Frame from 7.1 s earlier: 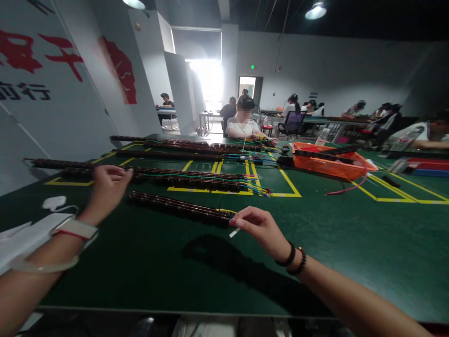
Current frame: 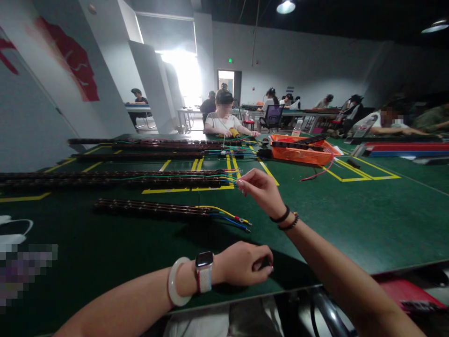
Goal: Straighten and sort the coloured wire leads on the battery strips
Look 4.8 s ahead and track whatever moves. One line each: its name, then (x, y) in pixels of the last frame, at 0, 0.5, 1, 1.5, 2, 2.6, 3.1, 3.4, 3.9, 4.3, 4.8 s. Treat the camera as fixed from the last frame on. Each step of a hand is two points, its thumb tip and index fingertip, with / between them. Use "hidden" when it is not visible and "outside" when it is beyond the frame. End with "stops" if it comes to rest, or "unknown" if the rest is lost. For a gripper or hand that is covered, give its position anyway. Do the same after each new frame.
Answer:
left hand: (269, 277)/(269, 274) (260, 237)/(258, 251) (260, 238)/(256, 250) (241, 213)/(249, 230) (231, 209)/(233, 209) (227, 205)/(233, 206) (227, 204)/(235, 207) (229, 207)/(236, 207) (228, 206)/(235, 204) (230, 206)/(239, 214) (229, 206)/(235, 210)
right hand: (250, 184)/(250, 186) (226, 214)/(226, 214) (225, 221)/(227, 219) (227, 213)/(228, 214) (230, 208)/(227, 205) (231, 215)/(227, 209) (234, 214)/(234, 212) (237, 203)/(236, 204) (236, 211)/(243, 212) (236, 206)/(243, 207) (235, 220)/(239, 218)

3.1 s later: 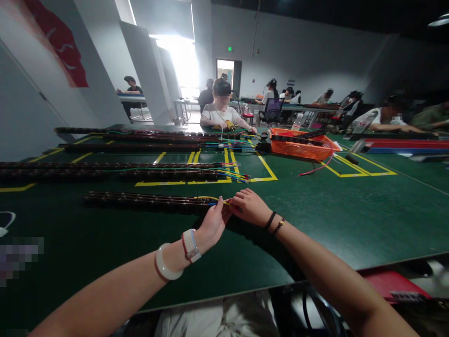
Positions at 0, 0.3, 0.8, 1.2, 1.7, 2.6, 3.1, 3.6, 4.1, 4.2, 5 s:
left hand: (225, 198)/(232, 200) (226, 200)/(234, 201) (226, 200)/(233, 198) (227, 200)/(237, 209) (227, 200)/(233, 204) (245, 211)/(245, 224) (241, 207)/(242, 216) (225, 201)/(230, 209) (228, 200)/(232, 201) stops
right hand: (231, 208)/(232, 206) (235, 197)/(234, 197) (234, 205)/(241, 206) (234, 200)/(241, 201) (232, 214)/(236, 212) (238, 194)/(241, 201) (231, 206)/(228, 203) (227, 204)/(229, 206) (229, 204)/(230, 204) (227, 207)/(227, 205) (233, 197)/(235, 198)

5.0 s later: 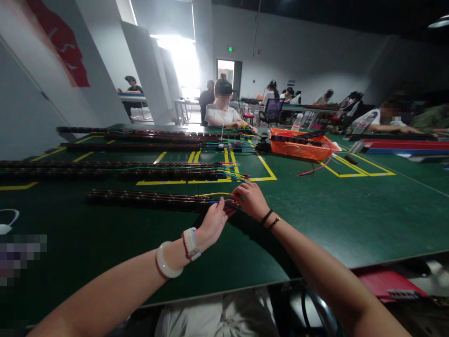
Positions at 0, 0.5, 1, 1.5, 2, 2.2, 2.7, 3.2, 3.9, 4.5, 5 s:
left hand: (226, 198)/(232, 201) (226, 200)/(231, 201) (226, 199)/(234, 206) (225, 199)/(233, 204) (235, 201)/(241, 218) (241, 206)/(244, 225) (239, 202)/(243, 221) (228, 200)/(232, 202) stops
right hand: (232, 196)/(234, 197) (233, 196)/(235, 197) (234, 200)/(241, 201) (233, 201)/(243, 206) (235, 205)/(242, 209) (237, 208)/(242, 211) (229, 204)/(227, 202) (227, 202)/(229, 203) (232, 206)/(234, 204) (232, 197)/(233, 197) (236, 204)/(243, 205)

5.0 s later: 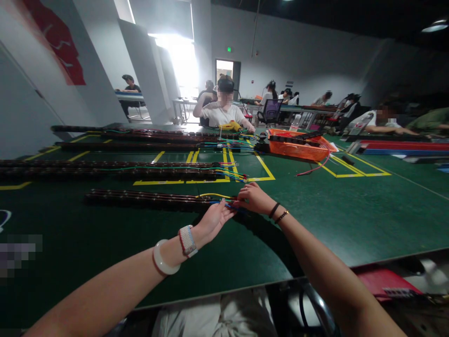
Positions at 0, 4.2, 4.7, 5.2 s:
short dark battery strip with yellow and blue wire leads: (162, 200) (171, 197) (166, 201) (168, 200)
left hand: (227, 200)/(234, 202) (243, 196)/(248, 194) (229, 200)/(233, 203) (230, 202)/(236, 210)
right hand: (234, 204)/(241, 205) (229, 196)/(229, 193) (233, 207)/(239, 208) (235, 204)/(242, 204)

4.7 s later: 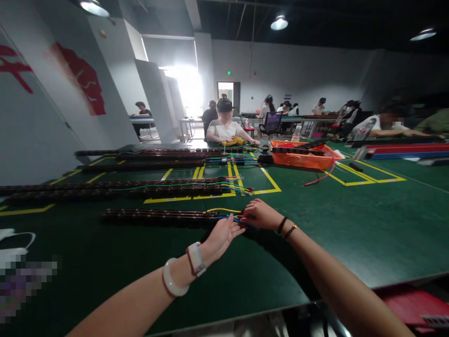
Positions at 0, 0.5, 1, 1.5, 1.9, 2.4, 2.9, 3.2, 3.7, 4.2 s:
left hand: (236, 215)/(240, 218) (237, 216)/(244, 225) (235, 216)/(244, 220) (236, 215)/(245, 228) (241, 216)/(246, 236) (238, 217)/(247, 229) (234, 214)/(239, 215) stops
right hand: (241, 221)/(247, 222) (243, 218)/(249, 218) (242, 213)/(252, 219) (242, 220)/(253, 225) (240, 219)/(246, 217) (238, 219)/(239, 220) (235, 219)/(230, 217) (238, 224)/(236, 215) (240, 211)/(239, 212) (240, 214)/(245, 213)

